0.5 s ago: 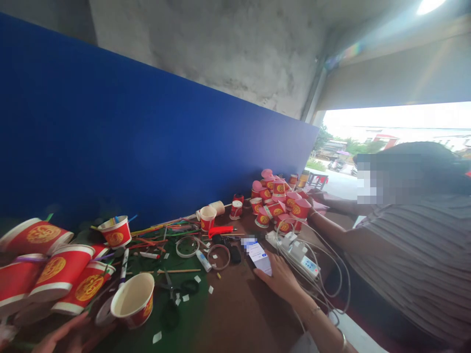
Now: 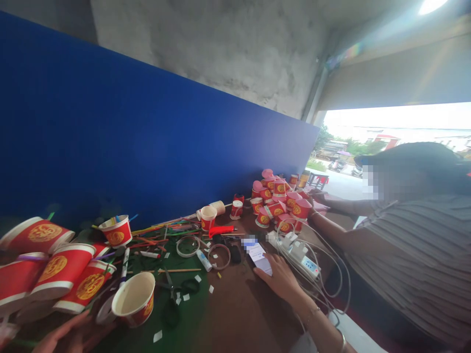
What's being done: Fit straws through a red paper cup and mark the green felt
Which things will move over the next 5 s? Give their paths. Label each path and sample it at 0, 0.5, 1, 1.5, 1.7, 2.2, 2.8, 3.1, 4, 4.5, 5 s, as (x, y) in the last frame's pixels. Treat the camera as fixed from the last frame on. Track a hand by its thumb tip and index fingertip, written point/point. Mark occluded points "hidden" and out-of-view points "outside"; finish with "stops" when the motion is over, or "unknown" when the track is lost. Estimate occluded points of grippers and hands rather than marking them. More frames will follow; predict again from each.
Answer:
red paper cup: (135, 300) (135, 300) (144, 292) (139, 297) (139, 295) (136, 305) stops
joined orange and white straws: hidden hidden (106, 329) (93, 327) (96, 316) (68, 319) (60, 326) (71, 313) (77, 308) (75, 310) (56, 294)
black scissors: (175, 298) (175, 298) (175, 298) (175, 298) (175, 298) (172, 296) (169, 294) (176, 288) (106, 311) (97, 317) (85, 327)
right hand: (258, 268)/(264, 255) (190, 310)/(199, 263) (139, 316)/(158, 262) (145, 310)/(156, 266) (145, 315)/(155, 269) (182, 262)/(176, 258) (190, 296)/(184, 282) (195, 284)/(188, 276) (151, 292)/(130, 288) (142, 297)/(128, 304) (140, 304)/(118, 303)

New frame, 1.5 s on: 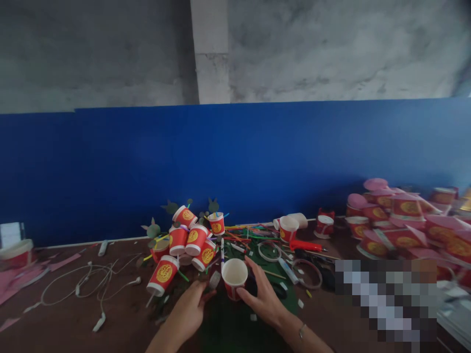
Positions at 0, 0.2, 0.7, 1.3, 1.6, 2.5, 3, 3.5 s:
joined orange and white straws: (209, 285) (210, 278) (201, 271) (198, 273) (203, 268) (208, 265) (207, 266) (199, 251)
black scissors: (277, 289) (277, 289) (269, 287) (262, 285) (268, 283) (237, 268) (232, 270) (228, 273)
left hand: (205, 294)/(214, 284) (210, 289)/(217, 281) (206, 275)/(203, 264) (205, 273)/(201, 263) (205, 270)/(207, 266) (210, 264)/(214, 264) (213, 266)/(216, 266) (205, 250)/(206, 251)
right hand: (241, 291)/(245, 259) (241, 295)/(243, 262) (267, 264)/(260, 258) (277, 300)/(268, 285) (280, 291)/(271, 280) (249, 276)/(233, 266) (243, 277)/(233, 278) (242, 281)/(227, 274)

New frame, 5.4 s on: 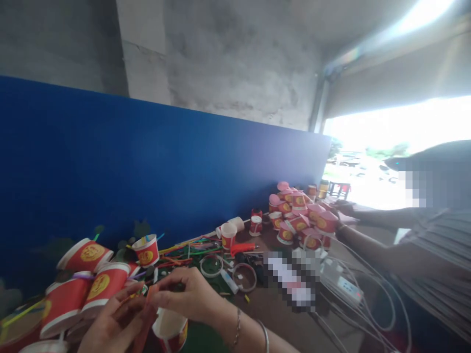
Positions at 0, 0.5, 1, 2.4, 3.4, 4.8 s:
joined orange and white straws: (147, 314) (154, 311) (166, 298) (146, 302) (159, 312) (202, 254)
left hand: (152, 308)/(137, 284) (165, 314)/(155, 316) unknown
right hand: (151, 295)/(152, 299) (158, 300)/(157, 300) (163, 281)/(159, 284) (177, 292)/(181, 285) (162, 318)/(161, 328) (195, 248)/(194, 253)

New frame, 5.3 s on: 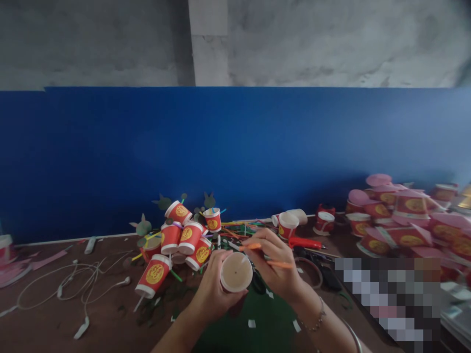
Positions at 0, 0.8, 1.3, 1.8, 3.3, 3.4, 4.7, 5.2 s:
red paper cup: (236, 274) (233, 271) (233, 271) (233, 270) (230, 271) (231, 272) (235, 287) (234, 281)
joined orange and white straws: (258, 251) (252, 262) (252, 262) (252, 263) (251, 266) (255, 271) (253, 283) (252, 280)
left hand: (242, 288)/(232, 254) (242, 287)/(229, 252) (242, 287)/(229, 252) (243, 287)/(229, 252) (247, 293)/(238, 254) (248, 294)/(238, 255) (252, 315)/(246, 269) (251, 311)/(244, 259)
right hand: (250, 250)/(243, 247) (244, 260)/(233, 257) (244, 260)/(234, 257) (244, 261)/(234, 258) (236, 263)/(236, 272) (239, 267)/(244, 280) (242, 281)/(247, 291) (240, 276)/(241, 287)

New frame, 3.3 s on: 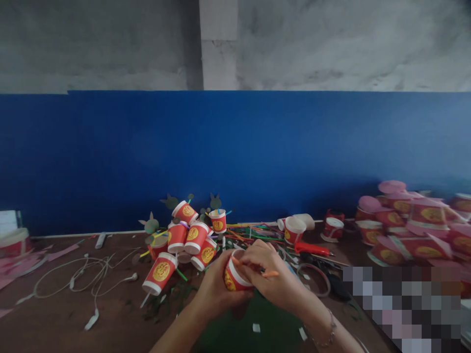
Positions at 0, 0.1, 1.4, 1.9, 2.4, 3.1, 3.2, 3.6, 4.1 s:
red paper cup: (236, 273) (236, 274) (241, 289) (240, 283) (230, 258) (226, 256) (230, 259) (240, 271) (240, 272)
joined orange and white straws: (258, 269) (261, 274) (259, 286) (258, 283) (235, 245) (240, 257) (246, 257) (253, 283) (255, 288)
left hand: (253, 296)/(243, 257) (254, 297)/(244, 257) (257, 319)/(252, 272) (256, 314)/(250, 262) (243, 273)/(227, 242) (236, 271)/(221, 239) (239, 273)/(226, 241) (248, 290)/(237, 251) (247, 290)/(240, 253)
right hand: (242, 265)/(242, 274) (244, 269)/(250, 282) (248, 283)/(253, 294) (246, 278)/(247, 289) (239, 280)/(227, 278) (266, 234)/(249, 236) (262, 235)/(251, 232) (249, 252)/(251, 268) (247, 262)/(250, 276)

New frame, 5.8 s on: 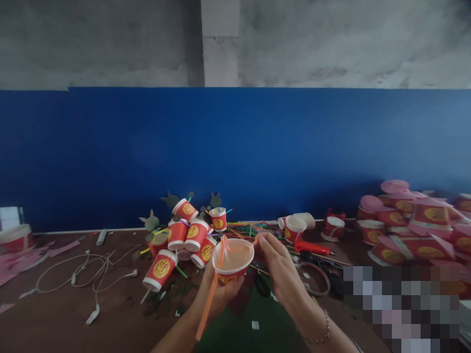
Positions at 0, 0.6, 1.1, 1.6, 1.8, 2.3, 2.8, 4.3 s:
red paper cup: (233, 261) (241, 268) (242, 269) (235, 263) (234, 260) (233, 262) (239, 266) (236, 269)
joined orange and white straws: (223, 256) (241, 250) (245, 254) (235, 241) (232, 240) (236, 243) (243, 250) (235, 260)
left hand: (246, 276)/(238, 245) (245, 286)/(245, 248) (247, 286)/(247, 257) (240, 274)/(241, 249) (239, 273)/(241, 249) (233, 275)/(237, 250) (245, 285)/(245, 248) (247, 287)/(229, 236)
right hand: (255, 235)/(255, 247) (253, 244)/(249, 235) (249, 244)/(253, 253) (251, 241)/(248, 233) (251, 249)/(247, 237) (256, 257)/(249, 259) (245, 271)/(246, 251) (241, 262)/(240, 257)

